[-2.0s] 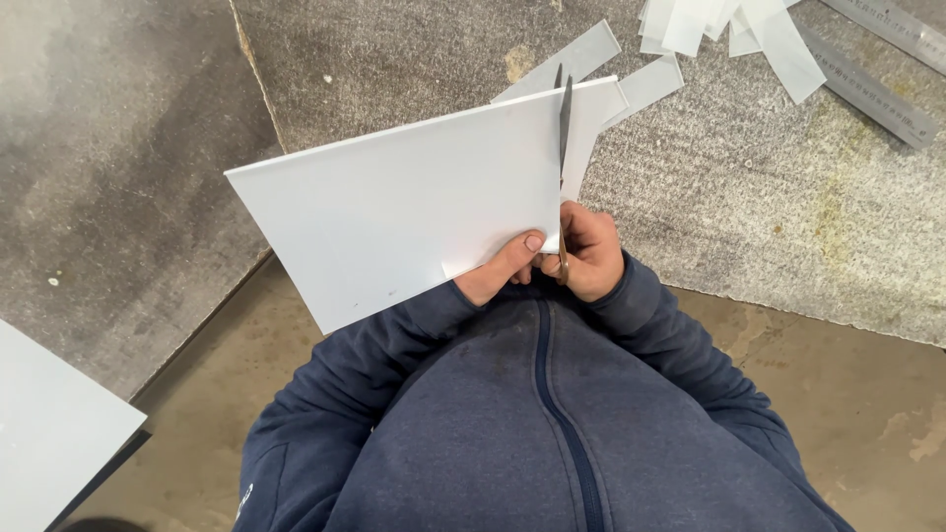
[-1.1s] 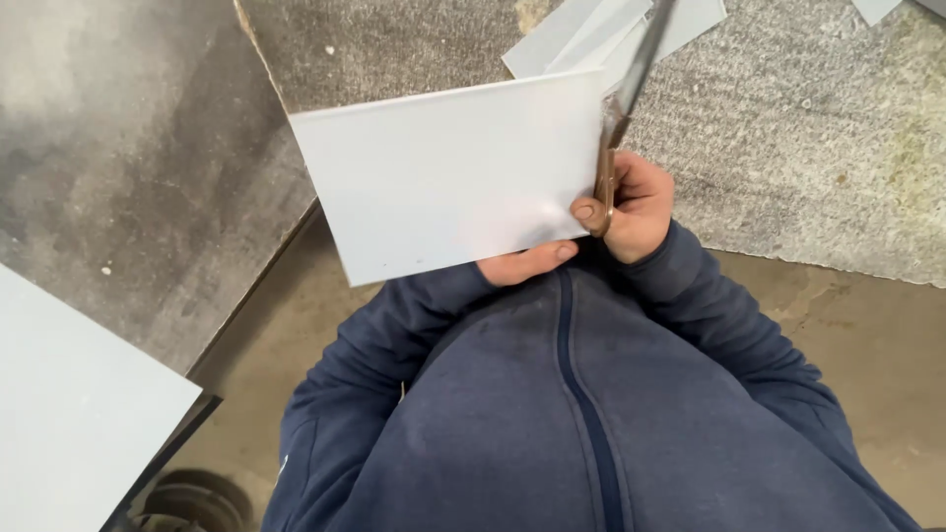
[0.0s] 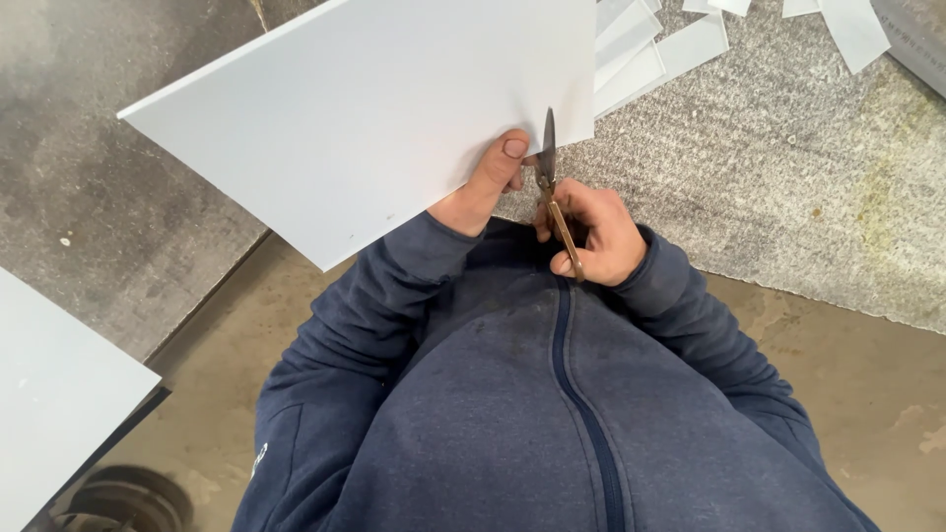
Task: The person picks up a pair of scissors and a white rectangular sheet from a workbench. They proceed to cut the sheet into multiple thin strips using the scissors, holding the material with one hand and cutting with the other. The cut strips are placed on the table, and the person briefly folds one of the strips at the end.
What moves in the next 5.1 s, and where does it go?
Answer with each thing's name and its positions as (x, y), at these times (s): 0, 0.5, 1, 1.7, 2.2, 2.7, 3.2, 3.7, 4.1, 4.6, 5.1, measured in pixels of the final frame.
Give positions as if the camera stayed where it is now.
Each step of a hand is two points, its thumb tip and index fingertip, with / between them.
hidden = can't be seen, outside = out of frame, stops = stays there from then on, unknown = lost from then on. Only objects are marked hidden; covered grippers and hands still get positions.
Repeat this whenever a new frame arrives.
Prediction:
metal scissors with brass handles: (548, 192) (551, 187) (552, 185) (552, 178) (547, 178) (548, 172) (564, 167) (579, 160) (582, 165) (583, 183) (652, 147)
white rectangular sheet: (384, 111) (398, 140) (408, 135) (397, 122) (376, 118) (356, 111) (413, 132) (436, 152) (445, 167) (445, 169) (491, 180)
left hand: (516, 142)/(529, 145) (520, 157)/(530, 140) (521, 161)/(534, 137) (518, 146)/(537, 135) (512, 142)/(531, 139) (515, 147)/(529, 138) (537, 173)/(548, 168) (556, 198)/(568, 202) (562, 213)/(570, 222) (562, 213)/(569, 225) (575, 253)/(585, 193)
right hand: (551, 269)/(546, 223) (555, 267)/(546, 220) (552, 266)/(548, 221) (539, 254)/(553, 227) (538, 251)/(552, 231) (539, 248)/(552, 227) (546, 242)/(555, 222) (554, 242)/(565, 224) (563, 249)/(562, 217) (556, 240)/(561, 217) (588, 212)/(596, 191)

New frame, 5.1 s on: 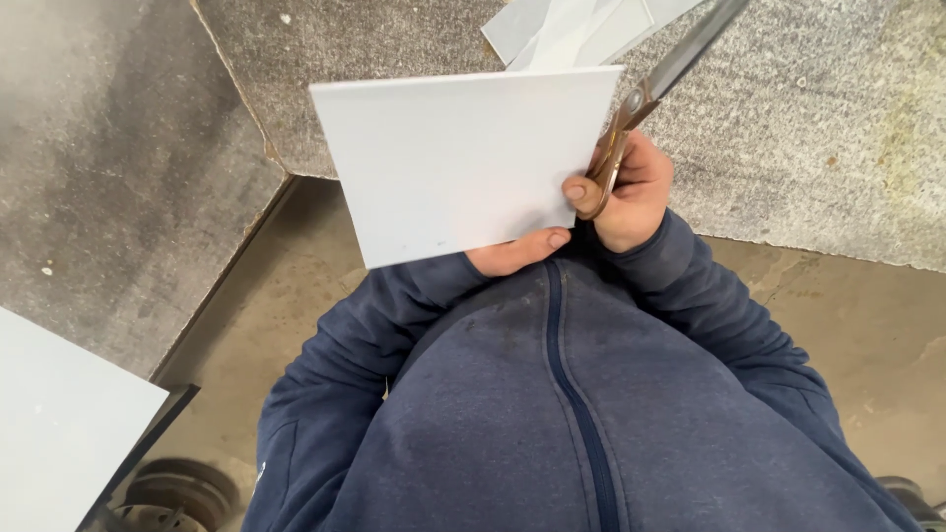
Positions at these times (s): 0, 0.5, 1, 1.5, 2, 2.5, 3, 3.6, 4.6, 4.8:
metal scissors with brass handles: (636, 106) (553, 132) (532, 156) (531, 156) (533, 154) (530, 151) (529, 144) stops
white rectangular sheet: (463, 163) (296, 85) (354, 75) (362, 75) (372, 81) (364, 84) (358, 80) (362, 80) (384, 81) (386, 78)
left hand: (558, 233)/(564, 167) (445, 136)/(462, 131) (491, 112)/(503, 108) (498, 114)/(515, 98) (502, 113)/(511, 98) (492, 109)/(511, 113) (492, 110)/(506, 99) (486, 111)/(505, 109) (503, 131)/(514, 133) (503, 131)/(514, 133)
right hand: (570, 187)/(580, 161) (542, 211)/(552, 183) (525, 244)/(534, 197) (529, 246)/(537, 198) (531, 245)/(538, 200) (525, 239)/(539, 204) (519, 226)/(537, 207) (521, 226)/(537, 208) (528, 223)/(539, 204) (528, 220)/(539, 205)

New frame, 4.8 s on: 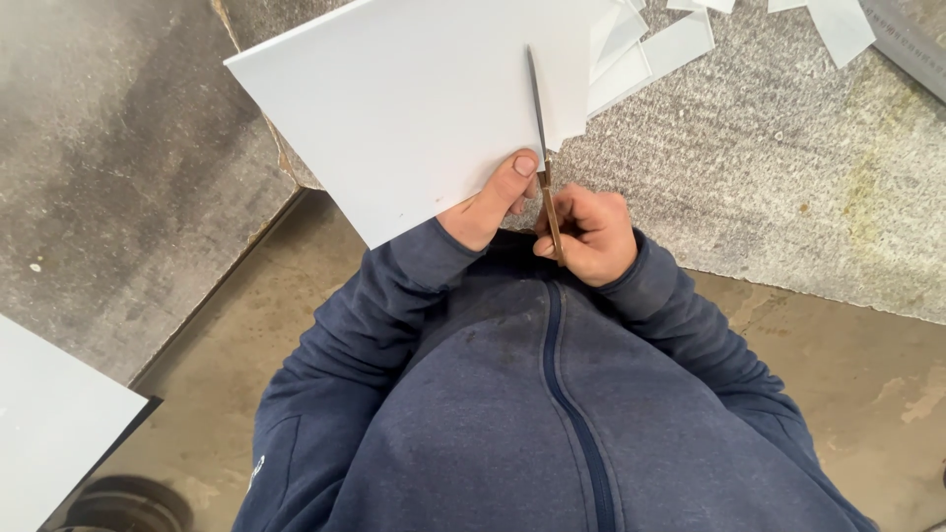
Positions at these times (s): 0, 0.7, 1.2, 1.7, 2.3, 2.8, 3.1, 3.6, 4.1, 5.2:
metal scissors with brass handles: (544, 166) (558, 166) (554, 158) (578, 153) (598, 153) (627, 148) (671, 140) (565, 174) (553, 186) (546, 187)
white rectangular sheet: (418, 100) (453, 114) (451, 110) (469, 146) (487, 183) (513, 151) (549, 163) (444, 59) (461, 59) (473, 67)
left hand: (525, 157)/(533, 160) (550, 184)/(557, 204) (545, 186)/(548, 216) (559, 211)/(569, 208) (566, 232)/(574, 221) (526, 221)/(534, 207) (533, 235)/(546, 200) (488, 149)/(499, 147) (505, 152)/(512, 148) (520, 152)/(526, 141)
right hand: (536, 242)/(546, 229) (546, 235)/(550, 227) (544, 233)/(550, 225) (550, 232)/(559, 220) (565, 219)/(580, 183) (574, 211)/(585, 197) (596, 210)/(603, 186) (552, 264)/(541, 207) (544, 270)/(536, 213) (538, 274)/(537, 223)

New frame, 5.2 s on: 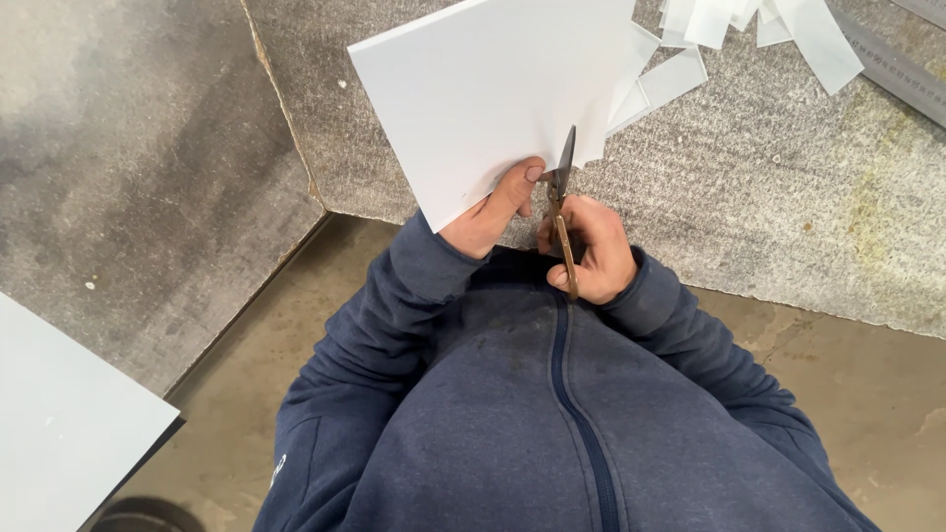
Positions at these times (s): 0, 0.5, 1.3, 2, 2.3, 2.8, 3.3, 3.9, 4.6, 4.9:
metal scissors with brass handles: (557, 202) (557, 201) (553, 199) (565, 192) (558, 183) (568, 172) (574, 175) (594, 170) (569, 202) (538, 227)
white rectangular sheet: (488, 96) (479, 101) (462, 99) (484, 111) (482, 108) (496, 129) (497, 155) (506, 167) (466, 105) (475, 97)
left hand: (531, 169)/(537, 160) (528, 170)/(534, 158) (523, 168)/(530, 158) (538, 186)/(544, 177) (536, 189)/(542, 191) (546, 208)/(552, 216) (553, 221)/(560, 224) (552, 230)/(562, 209) (499, 191)/(502, 180) (506, 182)/(508, 171)
right hand: (552, 282)/(551, 238) (552, 280)/(553, 240) (542, 273)/(556, 245) (546, 255)/(556, 245) (546, 250)/(556, 240) (558, 240)/(552, 223) (552, 250)/(555, 226) (563, 247)/(567, 225) (564, 282)/(549, 234) (534, 298)/(534, 249)

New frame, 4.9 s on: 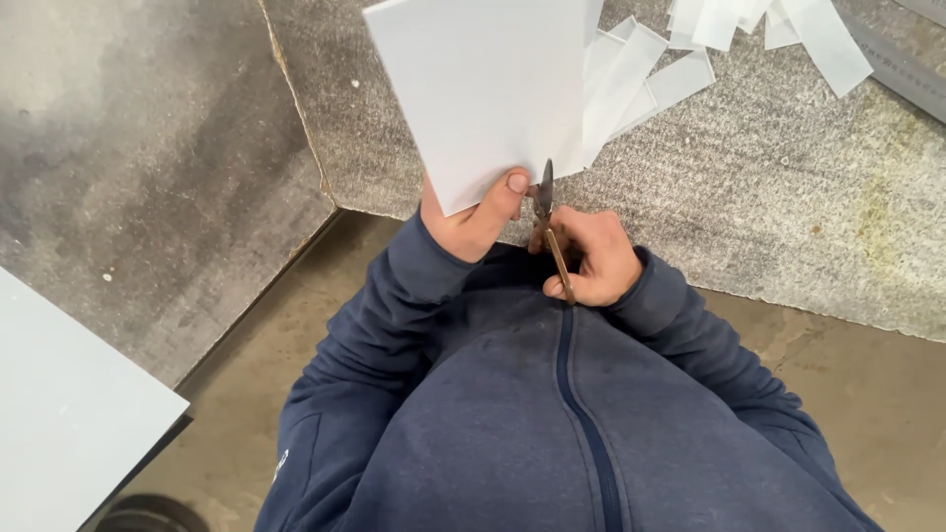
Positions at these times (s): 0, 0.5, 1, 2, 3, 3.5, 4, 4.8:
metal scissors with brass handles: (547, 220) (548, 207) (552, 206) (545, 196) (549, 184) (561, 185) (561, 181) (575, 170)
white rectangular sheet: (488, 89) (496, 85) (506, 90) (483, 86) (498, 96) (514, 121) (517, 124) (525, 154)
left hand: (516, 172)/(518, 162) (528, 166)/(531, 165) (532, 168)/(536, 161) (520, 162)/(529, 161) (531, 177)/(541, 187) (547, 200)/(554, 213) (548, 206)/(555, 218) (557, 223)/(572, 209)
right hand: (543, 289)/(542, 243) (544, 286)/(546, 245) (544, 284)/(551, 246) (538, 273)/(550, 249) (542, 255)/(547, 236) (551, 247)/(554, 242) (549, 246)/(557, 239) (553, 245)/(559, 227)

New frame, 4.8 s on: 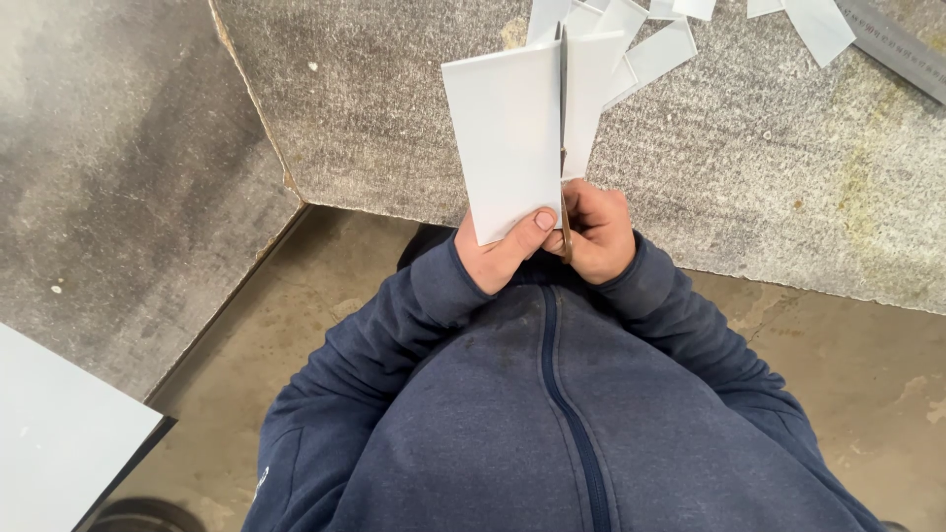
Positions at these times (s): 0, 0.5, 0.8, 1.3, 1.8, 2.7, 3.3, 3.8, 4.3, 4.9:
metal scissors with brass handles: (563, 155) (562, 157) (568, 157) (628, 141) (631, 146) (537, 188) (536, 193) (537, 194) (535, 190) (532, 184)
white rectangular sheet: (510, 140) (514, 152) (514, 148) (554, 180) (532, 126) (516, 61) (519, 67) (518, 68) (513, 65) (499, 65)
left hand: (546, 214)/(561, 197) (543, 215)/(559, 209) (547, 221)/(561, 216) (562, 254)/(571, 224) (502, 194)/(513, 193) (504, 151)/(510, 152) (498, 153)/(511, 153) (496, 156)/(511, 153) (492, 147)/(506, 156) (484, 149)/(499, 158)
right hand: (543, 235)/(548, 215) (547, 238)/(552, 219) (554, 242)/(552, 218) (568, 224)/(569, 193) (572, 221)/(573, 165) (531, 275)/(533, 227) stops

